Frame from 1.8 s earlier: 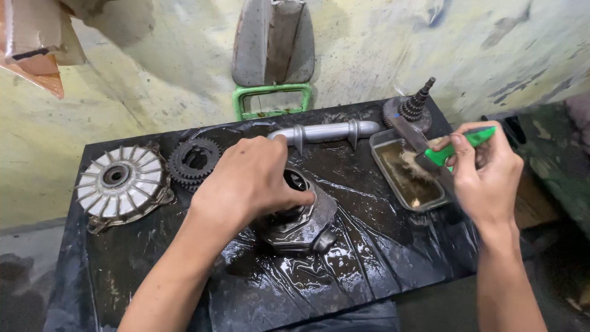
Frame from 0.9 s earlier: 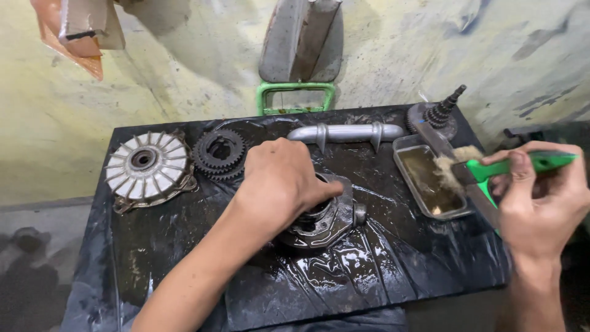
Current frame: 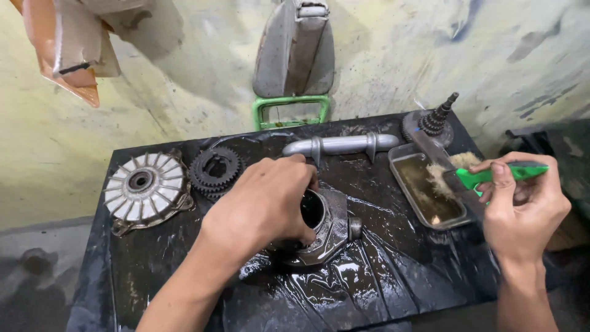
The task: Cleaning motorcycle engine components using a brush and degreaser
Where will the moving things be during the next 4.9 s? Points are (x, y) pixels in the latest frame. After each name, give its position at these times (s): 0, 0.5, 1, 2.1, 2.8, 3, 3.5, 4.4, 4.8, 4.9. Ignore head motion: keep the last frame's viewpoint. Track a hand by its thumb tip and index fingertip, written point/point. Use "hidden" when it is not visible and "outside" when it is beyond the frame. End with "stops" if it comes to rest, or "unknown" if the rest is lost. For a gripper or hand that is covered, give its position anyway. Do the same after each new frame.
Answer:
green-handled paintbrush: (483, 176) (495, 182) (482, 178) (384, 225) (370, 265) (334, 291) (287, 300) (279, 285) (257, 252) (259, 252)
metal engine cylinder block: (307, 224) (308, 224) (314, 215) stops
left hand: (310, 247)/(303, 194) (322, 248)/(293, 200) (322, 243)/(305, 187) (312, 229)/(297, 180) stops
right hand: (501, 159)/(503, 164) (516, 163)/(523, 172) (500, 161)/(501, 167) (396, 240)/(402, 243) (368, 285)/(373, 292) (332, 329)/outside outside outside/(280, 325) (257, 300)/(257, 294) (260, 291)/(257, 287)

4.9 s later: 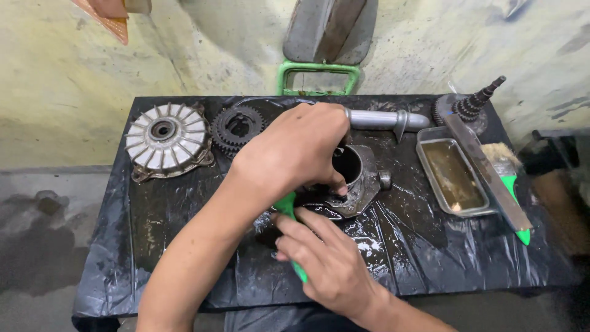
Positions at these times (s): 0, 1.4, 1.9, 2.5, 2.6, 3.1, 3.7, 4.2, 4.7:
green-handled paintbrush: (286, 209) (289, 205) (293, 214) (299, 215) (315, 238) (409, 232) (445, 189) (429, 142) (402, 116)
right hand: (284, 247)/(281, 243) (294, 242)/(282, 231) (308, 227)/(287, 216) (315, 247)/(294, 248) (333, 275)/(316, 273) (443, 242)/(431, 246) (489, 191)/(490, 191) (459, 107)/(456, 106) (405, 74)/(403, 80)

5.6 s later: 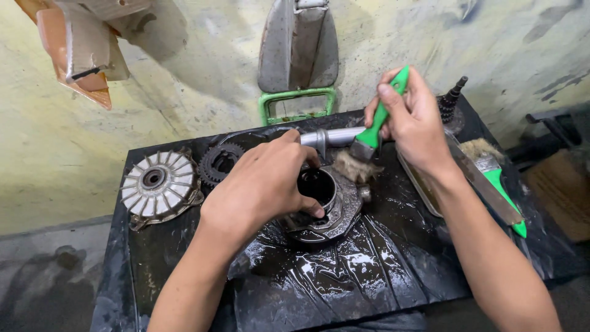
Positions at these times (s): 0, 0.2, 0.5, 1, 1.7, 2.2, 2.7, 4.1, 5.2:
green-handled paintbrush: (374, 129) (367, 151) (371, 147) (366, 153) (373, 145) (355, 135) (374, 159) (361, 254) (346, 264)
right hand: (382, 84)/(380, 83) (367, 102)/(363, 103) (378, 93)/(373, 95) (359, 107)/(359, 112) (384, 99)/(380, 108) (363, 115)/(366, 121) (375, 133)/(382, 144) (362, 285)/(364, 287) (354, 290)/(356, 303)

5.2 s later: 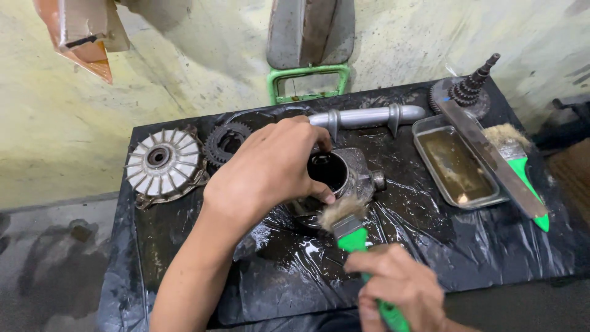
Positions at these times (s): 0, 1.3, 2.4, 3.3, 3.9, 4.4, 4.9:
green-handled paintbrush: (360, 255) (359, 276) (294, 269) (311, 276) (351, 281) (315, 265) (325, 277)
metal engine cylinder block: (327, 188) (325, 190) (326, 189) (327, 188) (322, 190) (318, 195) (319, 197)
left hand: (329, 202)/(324, 147) (327, 210)/(319, 152) (327, 208)/(321, 149) (328, 209)/(335, 155) (365, 202)/(320, 162) (323, 217)/(338, 171) (321, 219)/(340, 164)
right hand: (367, 283)/(368, 296) (381, 313)/(386, 317) (295, 311)/(299, 306) (326, 323)/(326, 316) outside/(393, 327) (340, 303)/(331, 297) (354, 329)/(346, 317)

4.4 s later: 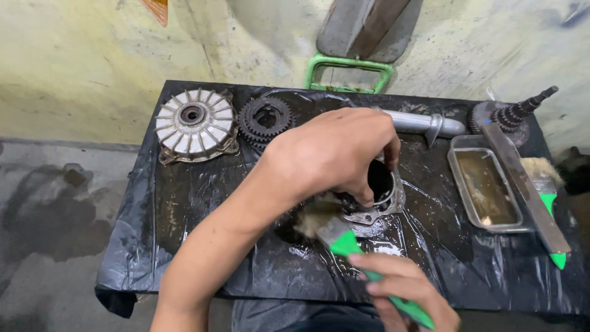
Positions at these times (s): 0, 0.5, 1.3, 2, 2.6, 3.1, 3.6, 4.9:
green-handled paintbrush: (357, 255) (359, 268) (338, 230) (370, 281) (439, 258) (455, 257) (488, 243) (348, 273)
right hand: (381, 296)/(368, 288) (384, 324)/(376, 311) (342, 261)/(332, 255) (396, 323)/(383, 306) (481, 273)/(468, 264) (506, 268)/(490, 261) (543, 247)/(532, 255) (364, 306)/(341, 291)

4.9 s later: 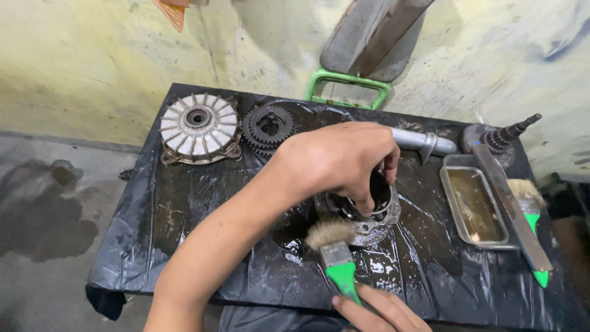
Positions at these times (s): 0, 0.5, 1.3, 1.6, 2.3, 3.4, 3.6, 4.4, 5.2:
green-handled paintbrush: (344, 281) (333, 276) (322, 243) (324, 256) (323, 244) (447, 255) (474, 220) (453, 165) (468, 188)
right hand: (359, 314)/(337, 298) (330, 313)/(333, 322) (322, 267)/(319, 269) (329, 277)/(318, 290) (345, 281)/(317, 273) (479, 257)/(494, 261) (503, 214)/(516, 217) (471, 152)/(488, 153) (490, 175)/(507, 177)

